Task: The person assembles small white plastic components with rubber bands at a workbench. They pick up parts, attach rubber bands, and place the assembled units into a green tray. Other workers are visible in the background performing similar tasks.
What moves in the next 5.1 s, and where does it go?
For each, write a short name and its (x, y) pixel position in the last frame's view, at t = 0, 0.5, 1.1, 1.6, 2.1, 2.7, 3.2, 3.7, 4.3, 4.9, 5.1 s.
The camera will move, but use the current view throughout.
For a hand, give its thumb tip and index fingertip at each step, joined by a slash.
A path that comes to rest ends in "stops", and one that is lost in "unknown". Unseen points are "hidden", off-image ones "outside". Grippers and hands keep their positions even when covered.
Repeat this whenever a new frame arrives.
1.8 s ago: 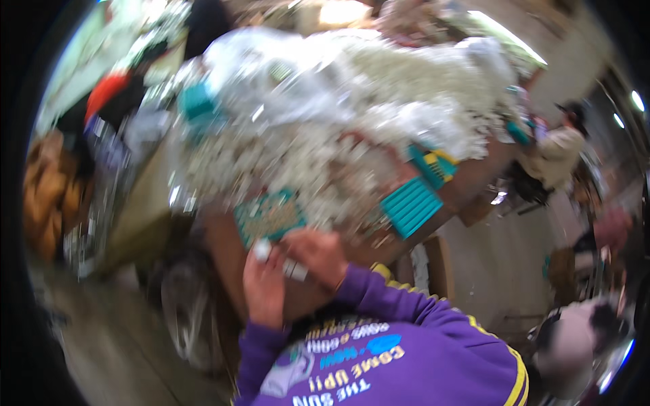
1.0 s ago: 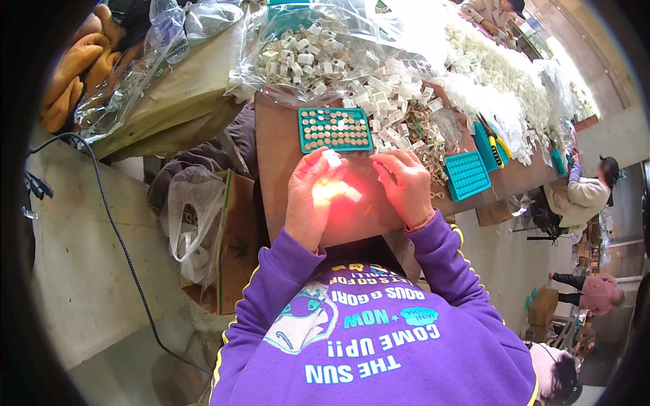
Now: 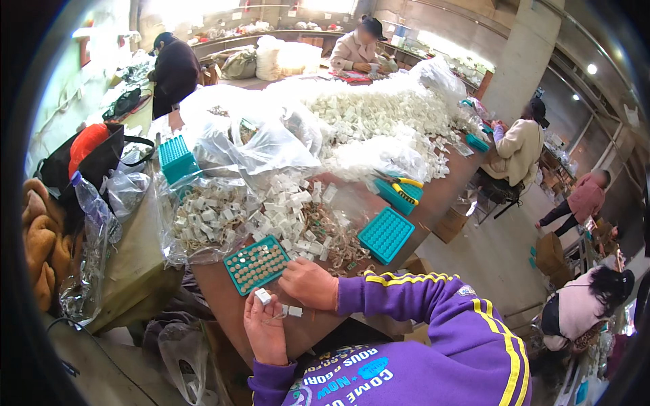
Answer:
left hand: (254, 301)/(254, 291) (261, 298)/(265, 285) (265, 299)/(268, 286) (267, 304)/(269, 298) (260, 304)/(264, 301) (268, 307)/(266, 298) (250, 299)/(255, 287) (259, 297)/(265, 286) (277, 242)/(271, 221) (270, 217)/(266, 210) (264, 229)/(259, 217)
right hand: (291, 291)/(292, 286) (281, 290)/(279, 289) (283, 295)/(268, 288) (264, 301)/(263, 292) (258, 301)/(262, 293) (263, 304)/(261, 295) (265, 304)/(263, 295) (275, 295)/(271, 286) (336, 292)/(335, 287) (334, 226)/(334, 223) (313, 209)/(312, 204)

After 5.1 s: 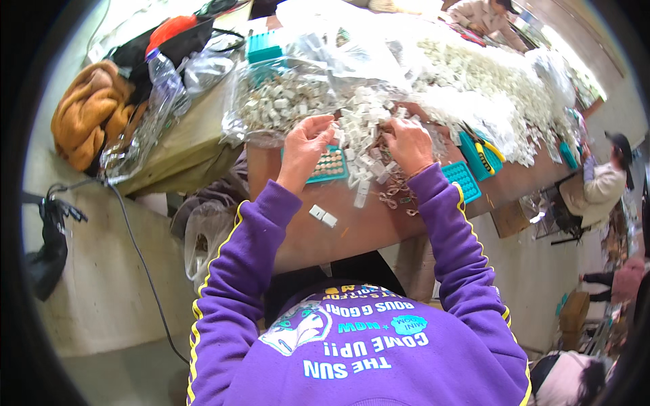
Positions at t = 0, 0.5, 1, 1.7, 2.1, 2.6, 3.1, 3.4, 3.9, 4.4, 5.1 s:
small white plastic battery housing: (333, 129) (307, 182) (309, 189) (311, 208) (301, 214) (283, 226) (277, 217) (285, 219) (299, 219) (305, 215) (318, 216)
coiled copper LED wire with green circuit board: hidden hidden hidden (416, 142) (337, 177) (322, 211) (303, 211) (316, 212) (329, 212) (332, 235) (329, 261)
left hand: (332, 130)/(331, 118) (299, 192)/(303, 173) (304, 196)/(305, 188) (307, 219)/(317, 198) (318, 215)/(318, 207) (310, 221)/(310, 204) (291, 212)/(300, 202) (309, 215)/(311, 204) (302, 219)/(311, 202) (310, 225)/(312, 214) (321, 239)/(316, 228)
right hand: (389, 132)/(390, 127) (402, 132)/(398, 125) (398, 147)/(393, 143) (424, 141)/(422, 133) (367, 176)/(364, 167) (333, 220)/(329, 208) (344, 227)/(334, 223) (350, 212)/(350, 198) (331, 217)/(332, 205) (330, 221)/(325, 218) (329, 235)/(329, 233)

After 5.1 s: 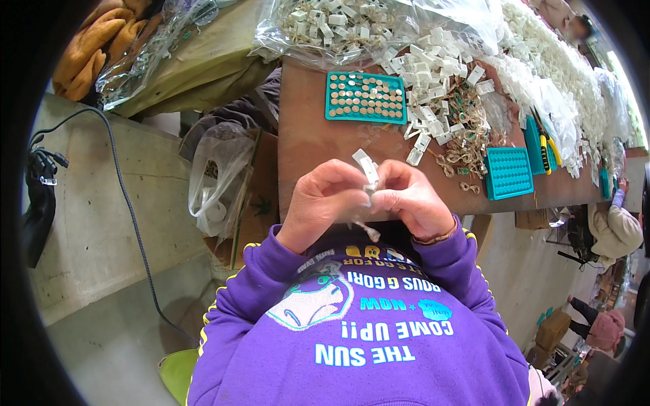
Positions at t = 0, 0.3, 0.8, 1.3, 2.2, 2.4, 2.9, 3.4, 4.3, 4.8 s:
small white plastic battery housing: (366, 167) (368, 165) (358, 159) (359, 159) hidden hidden (345, 121) (354, 123) stops
coiled copper LED wire with green circuit board: (368, 227) (376, 229) hidden hidden hidden hidden hidden (360, 165) (354, 159) (358, 159)
left hand: (363, 198)/(360, 182) (370, 190)/(363, 180) (360, 178)/(353, 171) (344, 159)/(352, 161) (356, 133)/(370, 133) (343, 130)/(359, 132) (338, 126)/(336, 122) (345, 129)/(346, 124) (342, 123)/(347, 119) (351, 127)/(353, 122)
right hand: (375, 195)/(375, 191) (376, 183)/(375, 188) (379, 188)/(383, 187) (362, 186)/(364, 185) (365, 159)/(360, 163) (360, 169)/(355, 171) (432, 108)/(422, 104) (405, 93)/(404, 90) (399, 94)/(397, 93) (370, 129)/(373, 125)

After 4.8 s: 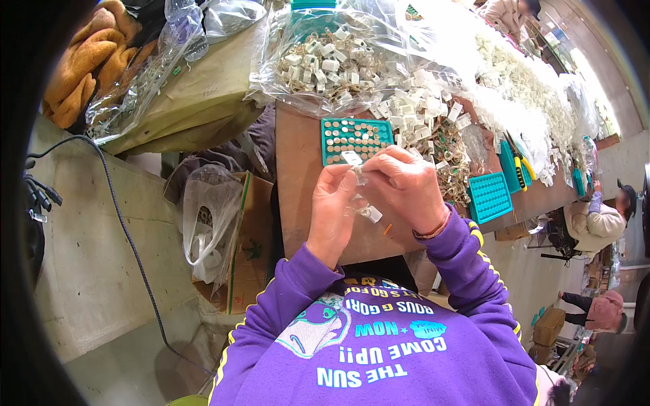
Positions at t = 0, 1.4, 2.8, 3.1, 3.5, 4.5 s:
small white plastic battery housing: (354, 165) (368, 172) (359, 169) (360, 172) (354, 169) (359, 184)
coiled copper LED wire with green circuit board: (356, 203) (363, 210) (359, 206) (360, 209) (358, 208) (363, 218)
left hand: (349, 173)/(349, 167) (359, 175)/(364, 174) (352, 173)/(356, 169) (351, 175)/(356, 172) (343, 174)/(349, 169) (345, 173)/(362, 164)
right hand: (369, 175)/(372, 172) (381, 175)/(380, 170) (371, 178)/(373, 170) (371, 180)/(370, 172) (366, 186)/(363, 175) (364, 196)/(360, 174)

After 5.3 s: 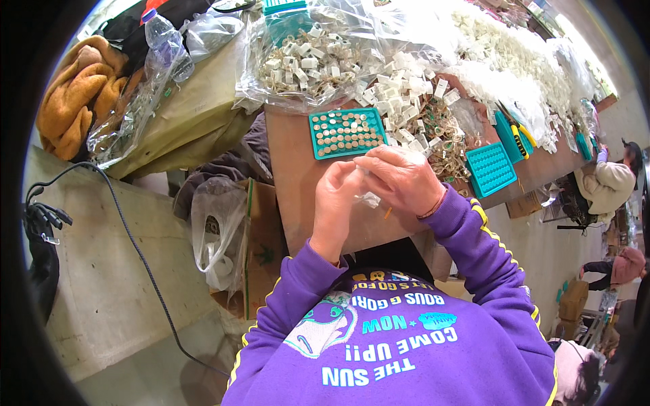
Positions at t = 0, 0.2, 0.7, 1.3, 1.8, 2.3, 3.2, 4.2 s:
small white plastic battery housing: (359, 168) (362, 168) (347, 162) (349, 162) (346, 159) (342, 157) (345, 155) (319, 168)
coiled copper LED wire with green circuit board: (363, 198) (368, 198) (347, 196) (347, 192) (344, 190) (340, 188) hidden hidden
left hand: (357, 170)/(361, 163) (350, 165)/(359, 158) (334, 164)/(338, 154) (336, 166)/(340, 155) (332, 161)/(335, 151) (329, 158)/(333, 150) (329, 159)/(336, 149) (312, 164)/(317, 154)
right hand: (369, 180)/(360, 163) (365, 177)/(360, 158) (398, 181)/(394, 176) (396, 175)/(391, 168) (397, 174)/(396, 170) (394, 165)/(392, 162) (365, 162)/(362, 157) (328, 160)/(329, 156)

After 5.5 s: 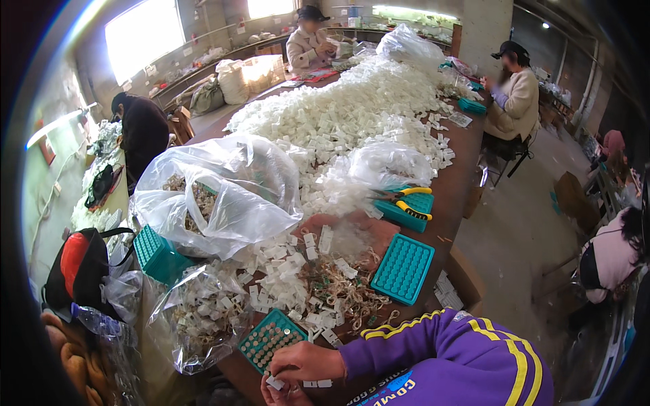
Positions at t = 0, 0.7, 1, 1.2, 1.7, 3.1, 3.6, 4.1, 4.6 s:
small white plastic battery housing: (275, 383) (282, 378) (296, 357) (302, 359) (298, 370) hidden (273, 384) (287, 372) (293, 377)
left hand: (272, 385)/(270, 372) (275, 377)/(277, 367) (289, 361)/(288, 350) (293, 364)/(293, 355) (290, 372)/(292, 357) unknown
right hand: (281, 378)/(276, 372) (286, 372)/(283, 368) (297, 352)/(293, 352) (303, 355)/(299, 356) (298, 372)/(301, 366) (281, 387)/(278, 383) (278, 383)/(276, 375) (290, 371)/(287, 368) (302, 376)/(295, 372)

